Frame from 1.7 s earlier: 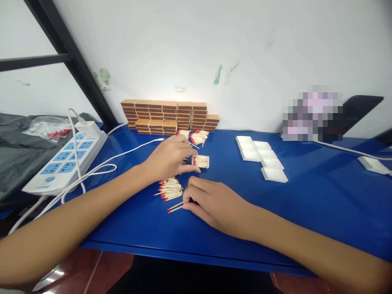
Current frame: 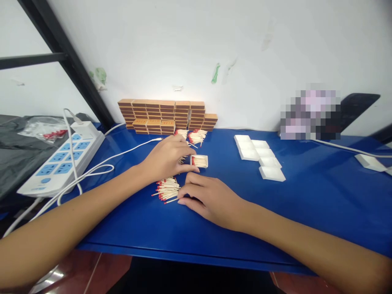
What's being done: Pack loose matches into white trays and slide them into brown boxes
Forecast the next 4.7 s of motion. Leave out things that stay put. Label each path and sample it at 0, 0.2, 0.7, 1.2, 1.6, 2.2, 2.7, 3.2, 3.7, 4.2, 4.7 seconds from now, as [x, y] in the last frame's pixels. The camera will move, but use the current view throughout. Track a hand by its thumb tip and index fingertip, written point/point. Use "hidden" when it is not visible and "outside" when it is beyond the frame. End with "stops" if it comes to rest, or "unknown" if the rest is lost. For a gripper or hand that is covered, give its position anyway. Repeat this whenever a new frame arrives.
small bunch of red-tipped matches: [171, 201] [172, 201] [172, 205] [198, 157] [199, 160] hidden hidden hidden hidden hidden hidden
small bunch of red-tipped matches: hidden hidden hidden hidden hidden [167, 202] [172, 206] [173, 210] [174, 212] [175, 206] [202, 154]
right hand: [181, 200]/[181, 200] [181, 200]/[179, 198] [181, 202]/[183, 202] [207, 156]/[206, 159] [208, 158]/[206, 160] [183, 202]/[176, 199] [181, 204]/[181, 204] [183, 207]/[186, 205] [183, 207]/[185, 207] [184, 201]/[187, 203] [213, 152]/[213, 154]

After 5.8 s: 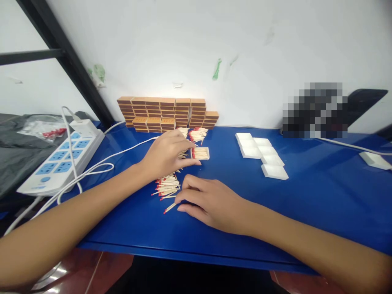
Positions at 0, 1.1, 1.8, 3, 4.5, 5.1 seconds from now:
small bunch of red-tipped matches: [170, 207] [199, 156] hidden hidden hidden hidden
red-tipped match: hidden hidden hidden hidden [168, 211] [165, 221]
right hand: [181, 209]/[178, 205] [205, 160]/[204, 162] [194, 177]/[192, 177] [208, 157]/[207, 158] [181, 198]/[184, 197] [173, 216]/[178, 217]

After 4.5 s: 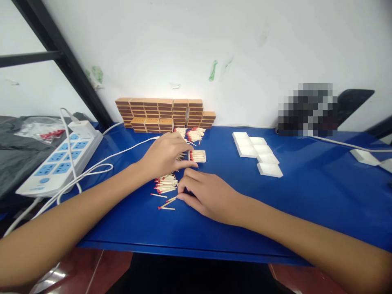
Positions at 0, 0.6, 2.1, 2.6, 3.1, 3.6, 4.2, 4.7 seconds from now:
white tray filled with matches: [197, 156] [197, 156] [199, 161] [199, 166] [198, 167] [198, 165] [194, 150] [194, 141]
brown matchbox sleeve: [209, 114] [209, 114] [209, 114] [209, 114] [209, 114] [209, 114] [211, 107] [213, 137]
small bunch of red-tipped matches: [169, 202] [165, 205] [199, 157] hidden hidden hidden hidden hidden
red-tipped match: [167, 208] [164, 218] [166, 204] stops
left hand: [198, 166]/[192, 152] [198, 167]/[192, 153] [200, 172]/[196, 157] [201, 182]/[195, 165] [199, 176]/[193, 166] [199, 175]/[193, 163] [193, 158]/[187, 148] [193, 150]/[186, 140]
right hand: [180, 196]/[183, 195] [172, 213]/[177, 214] [205, 155]/[204, 156] [203, 161]/[203, 160] [201, 162]/[201, 158] [225, 126]/[230, 135] [217, 106]/[220, 115] [218, 131]/[220, 144]

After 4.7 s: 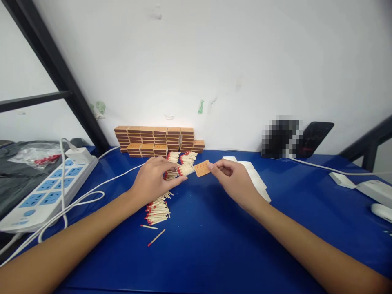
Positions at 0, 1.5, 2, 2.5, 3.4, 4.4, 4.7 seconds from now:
white tray filled with matches: [186, 169] [189, 180] hidden hidden hidden hidden hidden
brown matchbox sleeve: [202, 168] [191, 178] [156, 145] [133, 142] hidden [132, 144] [132, 144]
white matchbox tray: [238, 175] [238, 175] [238, 175] [238, 175] [238, 175] [192, 179] [184, 168]
left hand: [185, 178]/[179, 168] [193, 197]/[185, 177] [156, 152]/[151, 144] [135, 146]/[126, 140] [158, 150]/[157, 150] [190, 190]/[188, 175] [180, 178]/[176, 167]
right hand: [207, 163]/[210, 172] [198, 188]/[191, 167] [205, 175]/[199, 165] [206, 174]/[201, 170] [245, 152]/[244, 155] [197, 190]/[196, 190] [172, 209]/[172, 207]

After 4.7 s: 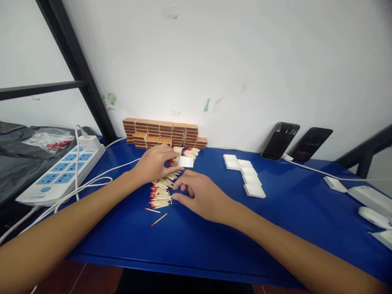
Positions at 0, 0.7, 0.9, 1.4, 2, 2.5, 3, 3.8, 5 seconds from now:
small bunch of red-tipped matches: hidden [168, 194] [182, 175] [190, 172] hidden hidden hidden hidden hidden
small bunch of red-tipped matches: hidden hidden hidden hidden hidden [165, 198] [189, 166] hidden hidden
left hand: [183, 169]/[180, 159] [184, 173]/[182, 163] [184, 173]/[181, 163] [187, 178]/[188, 163] [186, 173]/[185, 160] stops
right hand: [175, 195]/[175, 194] [176, 196]/[177, 199] [189, 178]/[190, 181] [198, 171]/[194, 171] [173, 201]/[174, 198] [175, 199]/[175, 201] [195, 167]/[196, 171] [185, 181]/[184, 182] [170, 201]/[171, 205]

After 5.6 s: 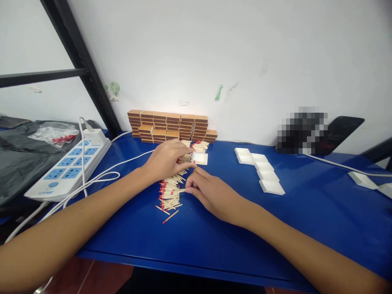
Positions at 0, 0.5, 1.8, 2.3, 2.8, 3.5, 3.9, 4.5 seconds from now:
small bunch of red-tipped matches: [179, 191] [201, 156] hidden hidden hidden hidden hidden hidden
right hand: [189, 189]/[189, 191] [211, 156]/[210, 158] [184, 203]/[184, 204] [178, 206]/[179, 209] [177, 207]/[179, 211] [181, 205]/[183, 207] [179, 209]/[181, 209] [200, 166]/[201, 169]

